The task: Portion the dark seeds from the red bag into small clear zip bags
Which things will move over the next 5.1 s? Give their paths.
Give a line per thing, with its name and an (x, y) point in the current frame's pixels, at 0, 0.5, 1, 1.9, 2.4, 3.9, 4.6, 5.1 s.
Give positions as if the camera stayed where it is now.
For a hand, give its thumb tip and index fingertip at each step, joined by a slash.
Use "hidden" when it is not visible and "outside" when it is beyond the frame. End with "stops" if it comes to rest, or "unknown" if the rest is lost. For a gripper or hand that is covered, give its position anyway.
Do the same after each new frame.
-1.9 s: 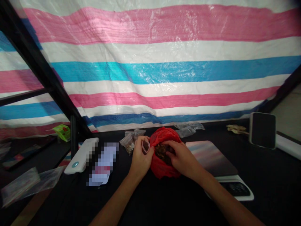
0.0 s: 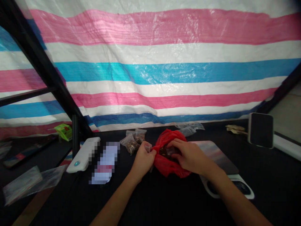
small clear zip bag with seeds: (149, 149) (150, 147) (156, 151) (155, 148) (163, 142) (160, 150) (159, 146) (160, 145)
small clear plastic scoop cup: (168, 151) (168, 147) (161, 148) (161, 150) (179, 143) (173, 149) (168, 144) (169, 146)
left hand: (154, 151)/(152, 148) (159, 147)/(155, 147) (163, 150)/(161, 150) (157, 150)/(158, 142) (165, 153)/(162, 139) (160, 153)/(161, 150) (163, 151)/(161, 143) (164, 151)/(159, 136)
right hand: (174, 155)/(168, 151) (171, 150)/(166, 146) (168, 150)/(157, 144) (161, 156)/(158, 154) (176, 140)/(173, 141) (179, 146)/(171, 141) (167, 150)/(164, 150) (162, 151)/(161, 141)

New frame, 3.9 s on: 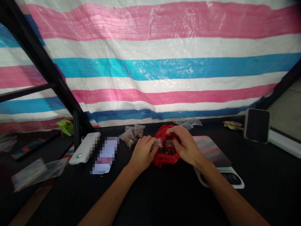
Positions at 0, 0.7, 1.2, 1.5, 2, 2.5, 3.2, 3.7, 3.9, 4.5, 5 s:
small clear zip bag with seeds: (158, 144) (156, 140) (157, 139) (173, 133) (203, 148) (208, 152) (207, 152) (190, 139) (173, 142) (171, 145) (188, 143)
small clear plastic scoop cup: (169, 143) (164, 138) (165, 140) (166, 142) (167, 144) stops
left hand: (157, 147)/(158, 144) (159, 144)/(158, 138) (160, 145)/(156, 130) (163, 150)/(161, 134) (147, 136)/(151, 138) (150, 138)/(154, 137) (150, 142)/(153, 135) (147, 140)/(151, 136) (147, 140)/(151, 136) (148, 140)/(153, 137) (149, 142)/(154, 138)
right hand: (176, 140)/(167, 135) (163, 143)/(160, 143) (158, 144)/(157, 135) (179, 125)/(177, 120) (198, 135)/(193, 134) (246, 134)/(233, 134) (213, 143)/(209, 135) (187, 145)/(185, 130) (174, 145)/(166, 130) (169, 149)/(161, 135) (184, 145)/(180, 131)

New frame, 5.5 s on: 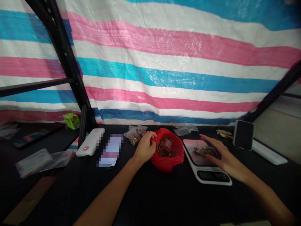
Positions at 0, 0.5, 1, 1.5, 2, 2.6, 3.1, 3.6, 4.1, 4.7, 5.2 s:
small clear zip bag with seeds: (204, 151) (206, 153) (204, 151) (192, 146) (196, 144) (204, 152) (204, 152) (200, 147) (159, 142) (157, 141) (160, 143)
small clear plastic scoop cup: (168, 144) (168, 144) (168, 144) (168, 144) (168, 144) (168, 144) (168, 144) (168, 144) (167, 146) (166, 148) (167, 137)
left hand: (152, 141)/(158, 139) (156, 142)/(159, 136) (159, 142)/(162, 138) (158, 138)/(162, 138) (158, 138)/(162, 137) (157, 137)/(160, 137) (155, 136)/(159, 136) (158, 139)/(161, 138) (165, 144)/(164, 136) (162, 139)/(159, 133) (166, 144)/(163, 135)
right hand: (205, 153)/(201, 137) (215, 156)/(211, 138) (205, 157)/(201, 140) (188, 148)/(183, 140) (192, 146)/(188, 137) (220, 151)/(219, 141) (227, 156)/(232, 146) (197, 148)/(195, 136) (172, 143)/(167, 134) (170, 151)/(165, 147) (171, 138)/(165, 133)

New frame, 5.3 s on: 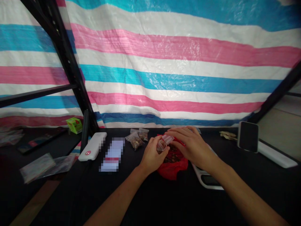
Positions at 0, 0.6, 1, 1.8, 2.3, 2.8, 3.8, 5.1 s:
small clear zip bag with seeds: (161, 146) (166, 145) (205, 151) (208, 155) (208, 155) (208, 155) (179, 149) (204, 155)
small clear plastic scoop cup: (168, 139) (176, 147) (180, 151) stops
left hand: (167, 147)/(165, 138) (166, 145)/(164, 134) (160, 139)/(161, 134) (161, 145)/(163, 137) (157, 149)/(163, 142) (158, 148)/(163, 142) (156, 143)/(159, 138) (156, 144)/(161, 142)
right hand: (173, 140)/(165, 135) (165, 153)/(162, 144) (207, 155)/(201, 143) (227, 147)/(222, 146) (182, 140)/(182, 142) (178, 136)/(174, 137) (182, 152)/(172, 141) (198, 131)/(192, 141)

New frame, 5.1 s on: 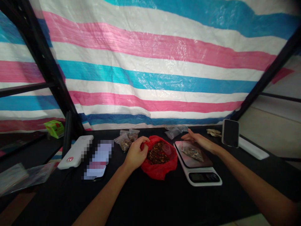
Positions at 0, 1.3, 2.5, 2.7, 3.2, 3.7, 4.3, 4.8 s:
small clear zip bag with seeds: (192, 153) (186, 141) (150, 146) (150, 146) (152, 148) stops
left hand: (146, 144)/(150, 143) (151, 145)/(153, 140) (148, 138)/(150, 141) (148, 138)/(149, 140) (149, 139)/(151, 142) (149, 140)/(152, 141) (150, 141)/(149, 144) (152, 139)/(153, 143)
right hand: (187, 129)/(181, 139) (179, 143)/(180, 131) (152, 138)/(156, 127) (153, 137)/(156, 128) (153, 137)/(157, 128) (152, 139)/(156, 127) (150, 141)/(151, 132) (152, 139)/(151, 132)

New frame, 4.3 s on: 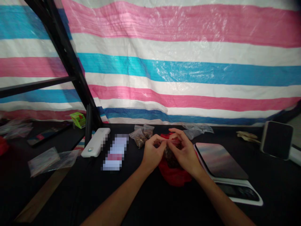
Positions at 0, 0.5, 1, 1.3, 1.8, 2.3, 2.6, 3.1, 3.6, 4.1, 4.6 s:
red plastic bag of dark seeds: (175, 163) (175, 163) (175, 163) (175, 163) (175, 163) (175, 163) (175, 163) (175, 163) (183, 152) (179, 151) (179, 151)
small clear zip bag with seeds: (169, 151) (169, 150) (143, 134) (152, 137) hidden hidden hidden hidden hidden hidden hidden
small clear plastic scoop cup: (189, 152) (189, 152) (189, 152) (189, 152) (189, 152) (189, 152) (185, 148) (183, 149) (185, 135) (185, 144) (187, 150)
small empty clear zip bag: hidden hidden (192, 132) (192, 133) (176, 129) (161, 136) (162, 142) stops
left hand: (167, 141)/(167, 143) (170, 139)/(170, 143) (145, 132)/(143, 125) (154, 138)/(158, 131) (171, 145)/(165, 127) (163, 138)/(163, 131) (167, 142)/(162, 143) (159, 145)/(163, 143) (161, 145)/(162, 137) (164, 145)/(163, 139) (167, 144)/(166, 141)
right hand: (168, 141)/(169, 130) (171, 139)/(169, 131) (191, 132)/(184, 128) (192, 140)/(186, 138) (189, 134)/(179, 128) (189, 148)/(180, 139) (179, 150)/(178, 142) (179, 152)/(174, 145) (183, 139)/(181, 132) (181, 149)/(180, 142) (184, 155)/(177, 145)

